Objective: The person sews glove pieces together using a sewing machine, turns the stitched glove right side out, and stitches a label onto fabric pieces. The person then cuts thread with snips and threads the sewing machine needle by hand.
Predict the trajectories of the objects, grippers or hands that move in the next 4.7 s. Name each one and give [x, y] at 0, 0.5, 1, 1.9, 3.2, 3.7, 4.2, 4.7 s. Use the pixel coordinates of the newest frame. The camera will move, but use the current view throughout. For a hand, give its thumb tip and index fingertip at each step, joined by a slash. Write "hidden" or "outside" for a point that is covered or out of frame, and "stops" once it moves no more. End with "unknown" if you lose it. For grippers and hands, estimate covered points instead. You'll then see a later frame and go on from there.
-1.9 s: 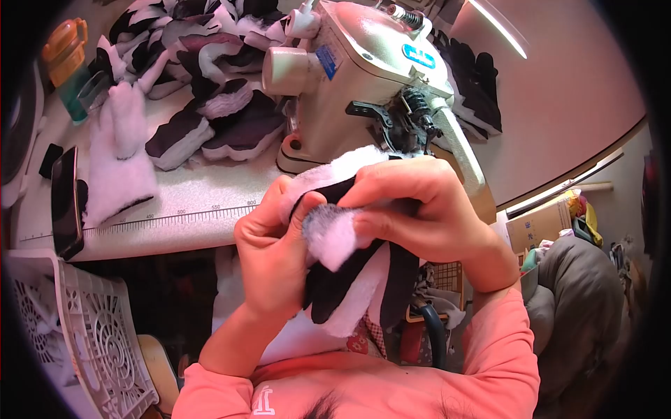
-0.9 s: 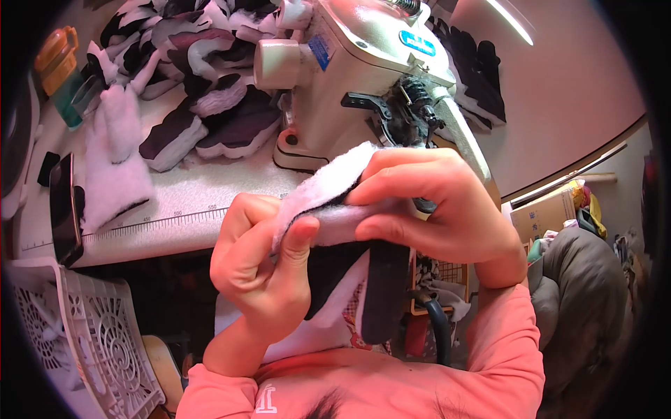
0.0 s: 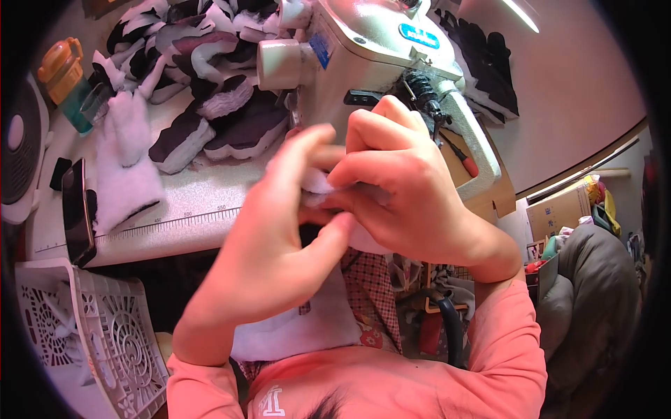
black glove with white fleece padding: [341, 204] [379, 213] [383, 208] [400, 207] [410, 167] [405, 165] [384, 175] [382, 172]
left hand: [346, 216]/[333, 124] [363, 201]/[365, 182] [362, 185]/[363, 171] [376, 176]/[377, 164] [400, 164]/[409, 145] [399, 159]/[391, 145] [379, 189]/[377, 176] [375, 163]/[372, 158]
right hand: [337, 195]/[341, 183] [396, 193]/[395, 183] [397, 185]/[397, 177] [414, 165]/[419, 150] [384, 240]/[380, 226] [383, 226]/[393, 214] [425, 190]/[419, 154] [392, 196]/[400, 148]

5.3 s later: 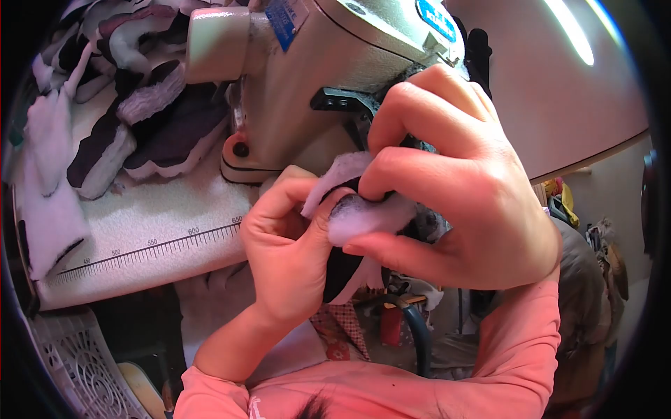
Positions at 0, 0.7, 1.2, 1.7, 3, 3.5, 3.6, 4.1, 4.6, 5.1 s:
black glove with white fleece padding: [356, 220] [354, 223] [355, 223] [355, 211] [405, 189] [376, 193] [375, 189] [374, 190] [366, 188] [366, 187]
left hand: [342, 197]/[342, 191] [336, 197]/[344, 186] [343, 205]/[341, 196] [334, 199]/[327, 188] [378, 204]/[373, 192] [361, 209]/[382, 192] [362, 208]/[382, 189] [363, 205]/[389, 186] [361, 209]/[383, 185] [365, 201]/[391, 181]
right hand: [374, 233]/[394, 195] [374, 207]/[386, 193] [381, 190]/[399, 188] [533, 244]/[506, 204] [490, 209]/[482, 191] [361, 240]/[366, 206] [368, 235]/[374, 202] [360, 233]/[371, 203] [334, 238]/[376, 201] [332, 247]/[341, 217]

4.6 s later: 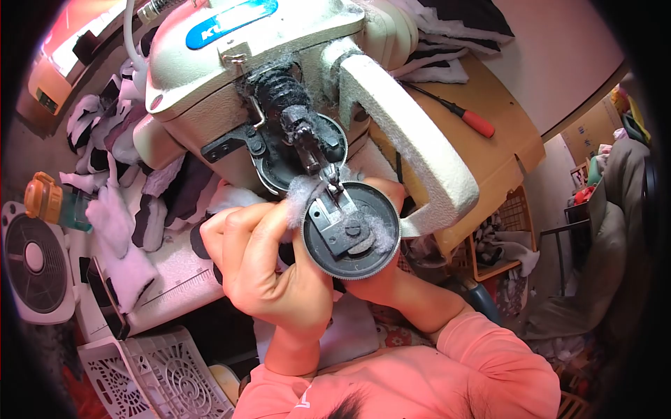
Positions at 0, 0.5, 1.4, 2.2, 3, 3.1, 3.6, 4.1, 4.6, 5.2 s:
black glove with white fleece padding: [309, 197] [308, 196] [295, 196] [286, 202] [284, 218] [288, 221] [276, 225] [287, 217] [291, 221] [298, 224]
left hand: [301, 221]/[296, 199] [293, 216]/[290, 196] [283, 213]/[281, 196] [285, 243]/[272, 228] [266, 202]/[260, 202] [280, 206]/[273, 205] [260, 236]/[258, 230] [275, 213]/[275, 210] [283, 213]/[287, 206] [293, 236]/[264, 235]
right hand: [311, 246]/[331, 205] [308, 255]/[304, 228] [283, 269]/[279, 244] [276, 276]/[272, 243] [264, 296]/[269, 263] [271, 294]/[277, 259] [272, 287]/[281, 261] [276, 273]/[279, 242] [304, 272]/[290, 238] [340, 262]/[382, 234]

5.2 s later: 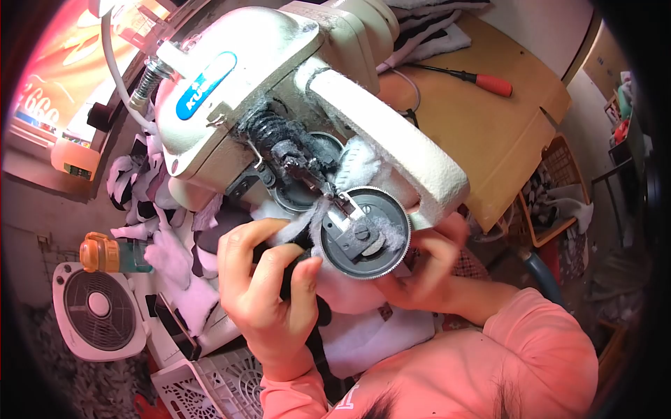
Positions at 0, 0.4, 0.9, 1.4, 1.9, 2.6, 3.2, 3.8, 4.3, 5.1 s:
black glove with white fleece padding: [320, 236] [291, 260] [298, 280] [293, 279] [263, 322] [257, 336] [252, 340] [255, 333] [271, 317] [307, 327]
left hand: [314, 249]/[291, 251] [254, 278]/[270, 276] [297, 266]/[257, 247] [296, 253]/[276, 243] [247, 304]/[248, 291] [249, 319]/[252, 311] [241, 328]/[244, 322] [239, 328]/[225, 319] [259, 305]/[236, 272] [286, 287]/[270, 273]
right hand: [371, 261]/[401, 230] [327, 295]/[297, 283] [314, 306]/[288, 299] [301, 311]/[286, 303] [271, 335]/[263, 330] [241, 334]/[235, 327] [240, 330]/[240, 320] [252, 303]/[228, 296] [251, 301]/[230, 295] [277, 286]/[264, 283]

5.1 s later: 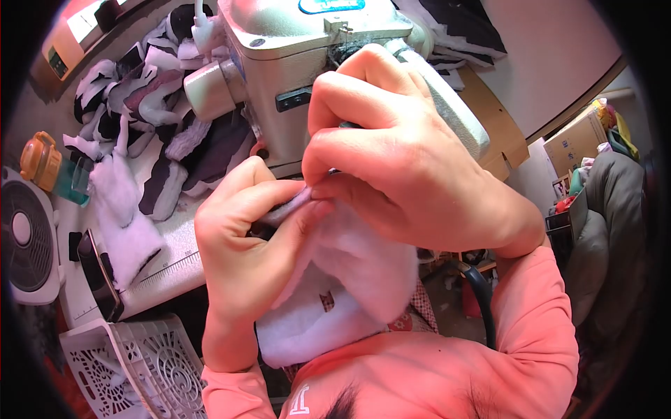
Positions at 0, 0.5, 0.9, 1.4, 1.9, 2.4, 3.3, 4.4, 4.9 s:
black glove with white fleece padding: [346, 246] [344, 235] [350, 236] [363, 150] [370, 150] [375, 140] [349, 172] [312, 181] [353, 168]
left hand: [320, 205]/[309, 184] [320, 198]/[308, 186] [317, 190]/[307, 180] [325, 192]/[312, 175] [353, 156]/[354, 135] [339, 162]/[339, 147] [342, 194]/[328, 179] [307, 169]/[302, 166] [337, 168]/[325, 164]
right hand: [329, 191]/[334, 175] [353, 174]/[352, 165] [356, 181]/[349, 166] [330, 242]/[318, 217] [301, 254]/[296, 260] [339, 209]/[330, 189] [347, 188]/[322, 160] [320, 162]/[319, 151] [393, 81]/[373, 89]

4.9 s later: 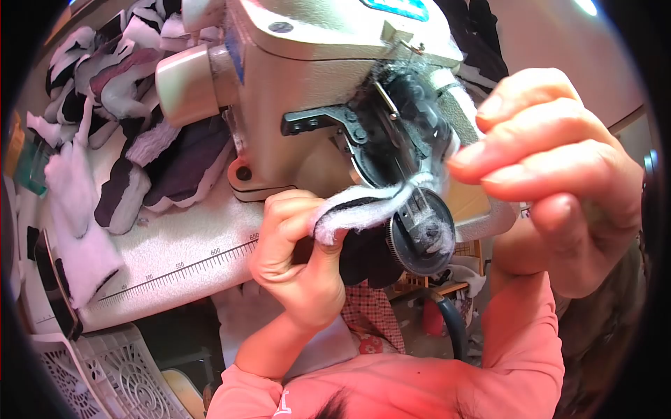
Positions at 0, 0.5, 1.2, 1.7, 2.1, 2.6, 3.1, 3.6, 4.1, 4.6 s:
black glove with white fleece padding: [367, 220] [420, 193] [378, 203] [373, 193] [361, 204] [347, 206] [341, 212] [352, 220] [364, 210] [340, 221]
left hand: [346, 217]/[332, 210] [380, 208]/[383, 196] [352, 212]/[366, 198] [366, 214]/[369, 200] [358, 211]/[378, 194] [344, 230]/[363, 208] [370, 217]/[370, 213] [371, 204]/[362, 204] [374, 205]/[381, 201] [346, 248]/[342, 234]
right hand: [552, 211]/[484, 175] [552, 193]/[528, 190] [377, 264]/[380, 238] [360, 262]/[364, 228] [319, 281]/[304, 245] [337, 275]/[340, 252] [330, 287]/[329, 268] [334, 293]/[336, 276] [335, 291]/[340, 270] [322, 288]/[331, 254]

